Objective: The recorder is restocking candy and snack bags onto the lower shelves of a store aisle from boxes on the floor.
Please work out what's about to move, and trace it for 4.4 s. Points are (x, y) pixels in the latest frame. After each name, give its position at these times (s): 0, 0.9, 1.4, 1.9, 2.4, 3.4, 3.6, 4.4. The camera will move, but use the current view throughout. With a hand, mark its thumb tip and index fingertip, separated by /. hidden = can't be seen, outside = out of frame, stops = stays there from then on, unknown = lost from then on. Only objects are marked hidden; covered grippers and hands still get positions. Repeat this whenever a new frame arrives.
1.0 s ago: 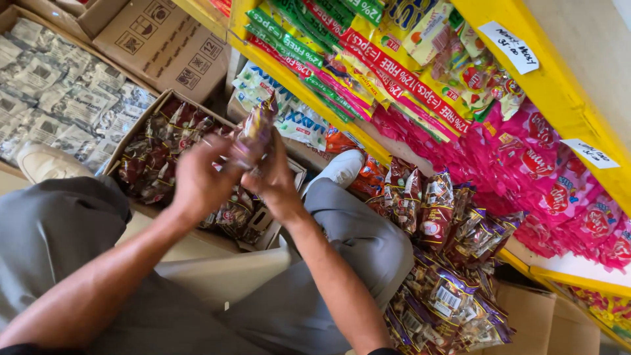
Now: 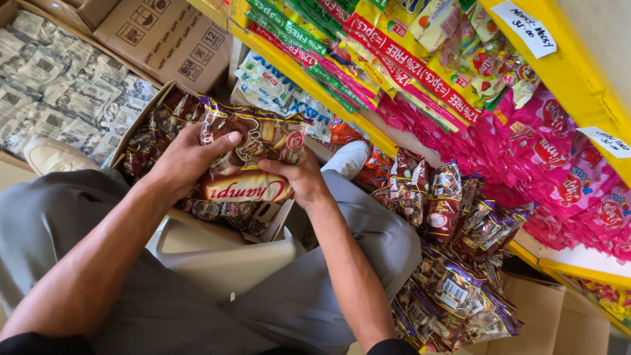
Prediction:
brown Champi chocolate candy bag: (251, 154) (252, 170) (258, 151) (256, 158) (251, 165) (256, 152) (262, 154) (261, 142)
left hand: (237, 137)/(241, 130) (246, 146)/(247, 137) (243, 154)/(239, 150) (253, 156)/(249, 138) (237, 138)/(245, 141) (249, 165)/(249, 152) (243, 175)/(248, 143) (240, 172)/(252, 147)
right hand: (261, 164)/(260, 136) (267, 159)/(269, 141) (275, 159)/(271, 139) (261, 163)/(261, 137) (267, 163)/(266, 137) (259, 165)/(265, 138) (271, 160)/(272, 135) (270, 178)/(271, 136)

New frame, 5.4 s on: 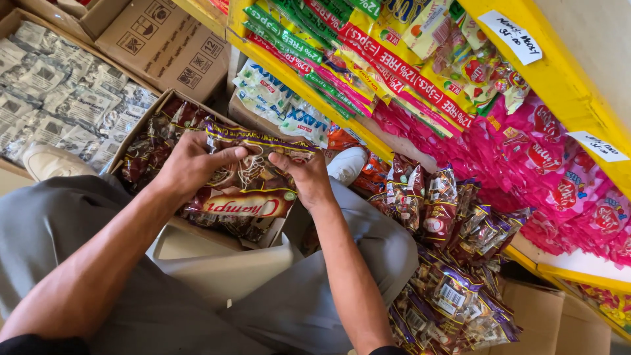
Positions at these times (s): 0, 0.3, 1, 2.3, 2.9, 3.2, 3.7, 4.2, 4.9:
brown Champi chocolate candy bag: (252, 172) (249, 174) (246, 167) (250, 138) (251, 139) (241, 149) (243, 155) (238, 164) (251, 153)
left hand: (243, 152)/(243, 159) (232, 136)/(241, 153) (215, 122)/(228, 136) (229, 152)/(227, 155) (233, 155)/(235, 144) (228, 150)/(231, 130) (212, 120)/(229, 131) (208, 115)/(223, 134) (234, 165)/(241, 137)
right hand: (272, 157)/(276, 143) (268, 158)/(270, 140) (268, 165)/(266, 145) (265, 174)/(262, 143) (262, 174)/(258, 146) (258, 182)/(252, 149) (268, 157)/(261, 142) (266, 159)/(260, 150) (281, 155)/(286, 135)

